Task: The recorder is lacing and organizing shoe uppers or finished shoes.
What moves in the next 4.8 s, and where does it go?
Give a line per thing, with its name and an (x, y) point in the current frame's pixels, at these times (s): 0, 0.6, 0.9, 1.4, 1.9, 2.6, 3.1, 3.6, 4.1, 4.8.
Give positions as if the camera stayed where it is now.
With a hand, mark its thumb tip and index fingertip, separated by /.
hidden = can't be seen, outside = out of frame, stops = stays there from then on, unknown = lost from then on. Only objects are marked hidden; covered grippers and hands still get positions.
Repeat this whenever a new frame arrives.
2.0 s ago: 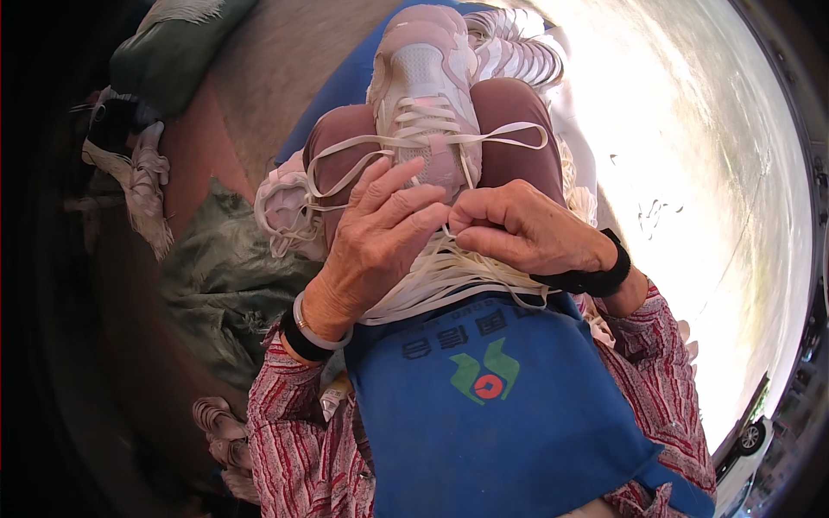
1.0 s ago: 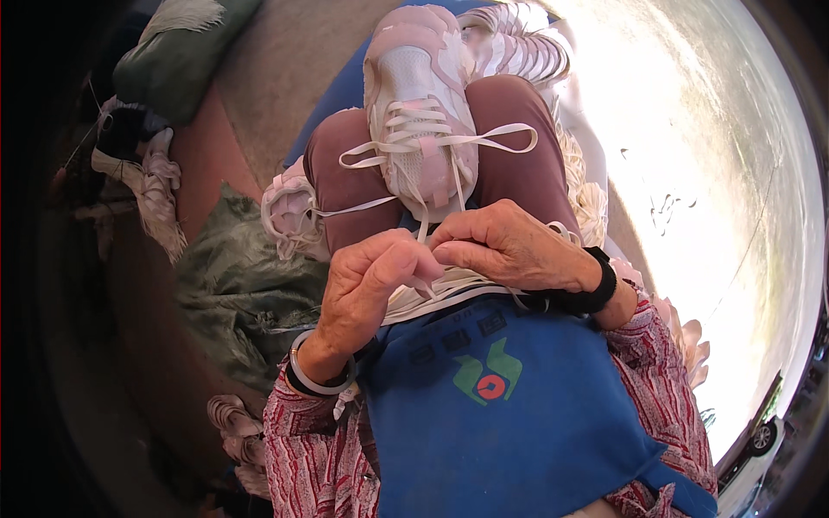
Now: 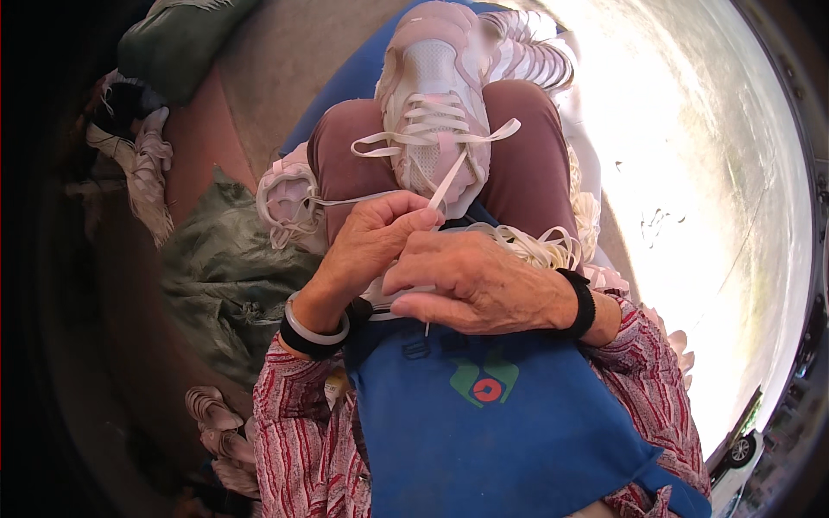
left hand: (434, 208)/(441, 220) (454, 251)/(450, 254) (451, 257)/(449, 255) (338, 184)/(344, 211) (270, 180)/(279, 208) (369, 208)/(362, 200) (378, 201)/(375, 196) (383, 200)/(377, 196) (389, 204)/(384, 200) (391, 183)/(386, 178)
right hand: (406, 293)/(401, 284) (447, 196)/(458, 191) (428, 223)/(453, 216) (482, 180)/(476, 189) (543, 185)/(543, 180) (573, 183)/(569, 173) (577, 197)/(572, 195) (644, 146)/(625, 124) (600, 172)/(577, 144) (557, 230)/(544, 223)

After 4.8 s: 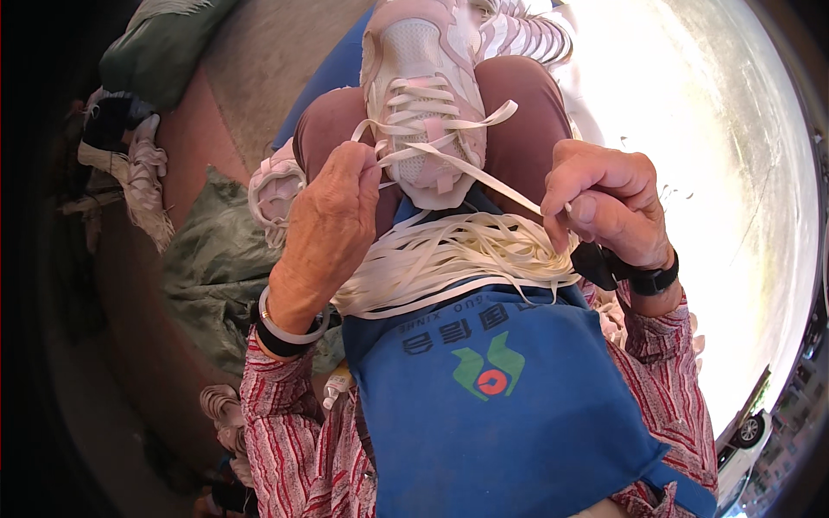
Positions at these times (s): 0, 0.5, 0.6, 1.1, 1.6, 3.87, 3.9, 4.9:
left hand: (376, 174)/(370, 169) (380, 194)/(375, 191) (371, 187)/(370, 185) (335, 171)/(332, 165) (364, 157)/(362, 152) (399, 154)/(392, 148) (400, 154)/(394, 148) (381, 175)/(364, 147)
right hand: (553, 217)/(537, 209) (566, 132)/(558, 119) (554, 167)/(548, 152) (545, 153)/(540, 144) (504, 141)/(500, 134) (484, 166)/(475, 138) (484, 164)/(475, 136) (404, 192)/(400, 174)

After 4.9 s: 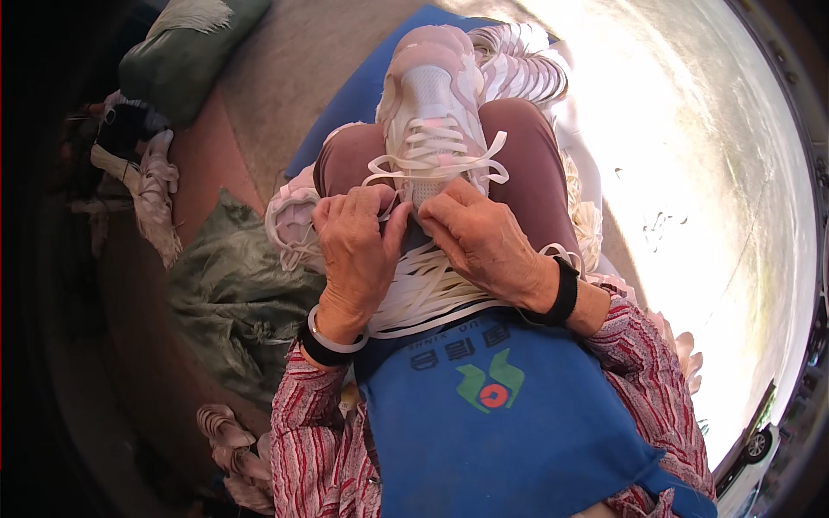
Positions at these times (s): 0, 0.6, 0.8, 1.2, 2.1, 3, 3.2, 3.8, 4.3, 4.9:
pink and white shoe upper: (433, 127) (438, 133) (439, 133) (438, 133) (433, 136) (427, 142) (402, 153) (277, 209) stops
flat white shoelace: (435, 158) (442, 161) (442, 161) (443, 158) (434, 163) (408, 188) (363, 182) hidden hidden hidden
pink and white shoe upper: hidden hidden hidden hidden hidden hidden hidden (422, 141) (430, 126) (441, 130)
left hand: (402, 211)/(389, 185) (408, 209)/(401, 186) (408, 206)/(403, 195) (409, 203)/(401, 193) (424, 216)/(417, 213) (470, 238)/(466, 229) (403, 220)/(419, 219) (227, 250)/(226, 249) (413, 192)/(419, 119) (416, 202)/(415, 116)
right hand: (425, 228)/(422, 211) (438, 211)/(437, 197) (428, 208)/(432, 196) (425, 202)/(430, 195) (504, 174)/(501, 155) (475, 146)/(446, 149) (454, 116)/(435, 156) (443, 168)/(463, 125) (471, 160)/(463, 124) (482, 226)/(478, 214)

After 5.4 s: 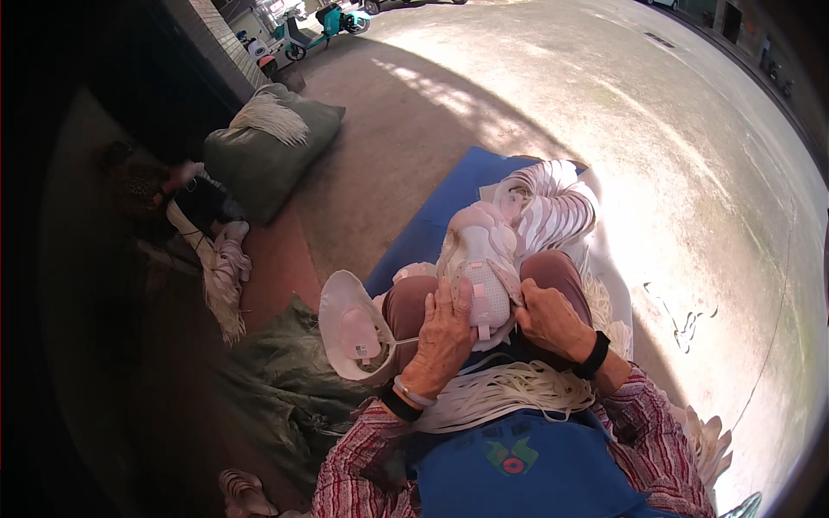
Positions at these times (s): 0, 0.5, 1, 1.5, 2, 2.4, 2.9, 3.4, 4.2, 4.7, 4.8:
flat white shoelace: hidden hidden hidden (559, 372) (575, 344) (653, 294) (704, 259) (506, 307) (432, 294) (475, 330) (470, 333)
left hand: (472, 327)/(464, 278) (473, 329)/(463, 286) (516, 370)/(517, 356) (549, 387)/(548, 370) (563, 366)/(563, 348) (569, 362)/(572, 353) (557, 384)/(562, 370) (474, 321)/(489, 326) (209, 286)/(219, 283) (433, 367)/(434, 376) (419, 368)/(423, 382)
right hand: (521, 307)/(531, 299) (515, 318)/(524, 305) (551, 384)/(554, 379) (566, 379)/(566, 368) (586, 339)/(583, 337) (711, 241)/(709, 251) (798, 193)/(793, 187) (536, 289)/(521, 251) (649, 239)/(650, 258) (554, 265)/(544, 256) (550, 267)/(540, 259)

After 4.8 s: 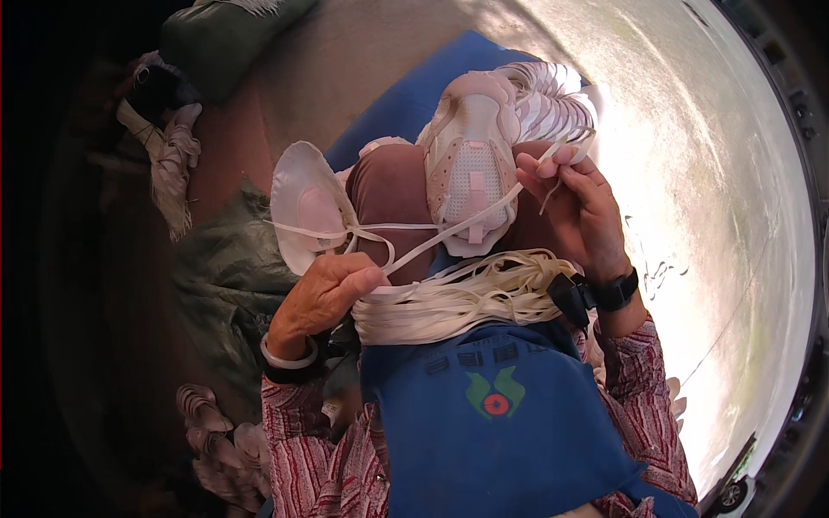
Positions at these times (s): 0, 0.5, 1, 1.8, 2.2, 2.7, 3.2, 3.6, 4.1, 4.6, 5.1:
pink and white shoe upper: (470, 168) (470, 168) (470, 168) (470, 168) (470, 168) (470, 168) (470, 168) (480, 167) (484, 162) stops
flat white shoelace: (453, 231) (455, 230) (452, 229) (411, 253) (450, 210) (420, 242) (442, 237) (479, 231) (457, 237) stops
left hand: (382, 270)/(385, 287) (356, 242)/(353, 229) (380, 252)/(381, 249) (377, 221)/(372, 239) (374, 233)/(370, 254) (376, 226)/(372, 245) (358, 184)/(379, 165) (454, 191)/(452, 151) (473, 156)/(472, 142) stops
right hand: (567, 168)/(558, 154) (549, 194)/(544, 182) (570, 222)/(558, 212) (457, 236)/(434, 227) (523, 488)/outside (630, 118)/(614, 102) (512, 163)/(510, 157) (515, 163)/(514, 158) (503, 156)/(505, 151) stops

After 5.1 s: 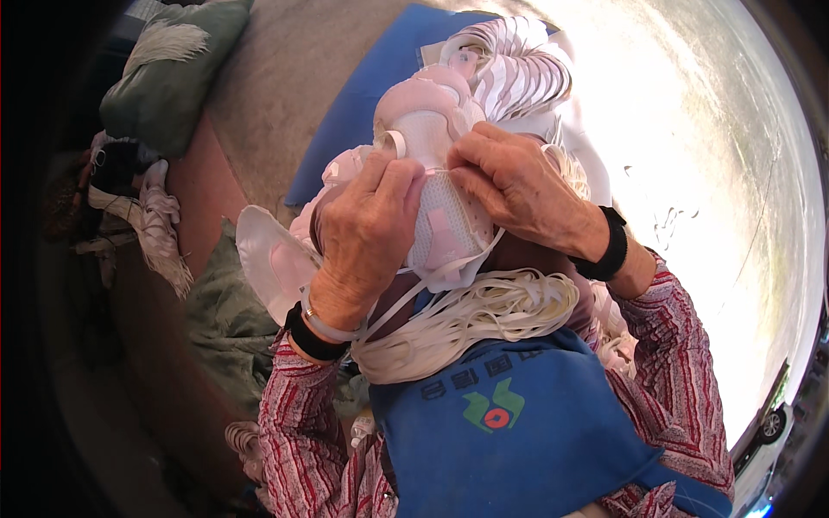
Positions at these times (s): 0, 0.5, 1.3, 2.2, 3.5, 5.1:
pink and white shoe upper: (438, 185) (435, 189) (434, 197) (442, 194) (402, 130) (402, 130)
flat white shoelace: (425, 281) (425, 283) (425, 287) (427, 286) (385, 236) (270, 246)
left hand: (422, 179)/(415, 173) (419, 178)/(413, 171) (417, 184)/(412, 178) (414, 182)/(410, 172) (364, 237)/(371, 223) (92, 431)/(95, 435)
right hand: (459, 177)/(461, 166) (460, 179)/(462, 169) (449, 176)/(442, 167) (459, 181)/(451, 164) (395, 199)/(375, 202) (475, 175)/(476, 168)

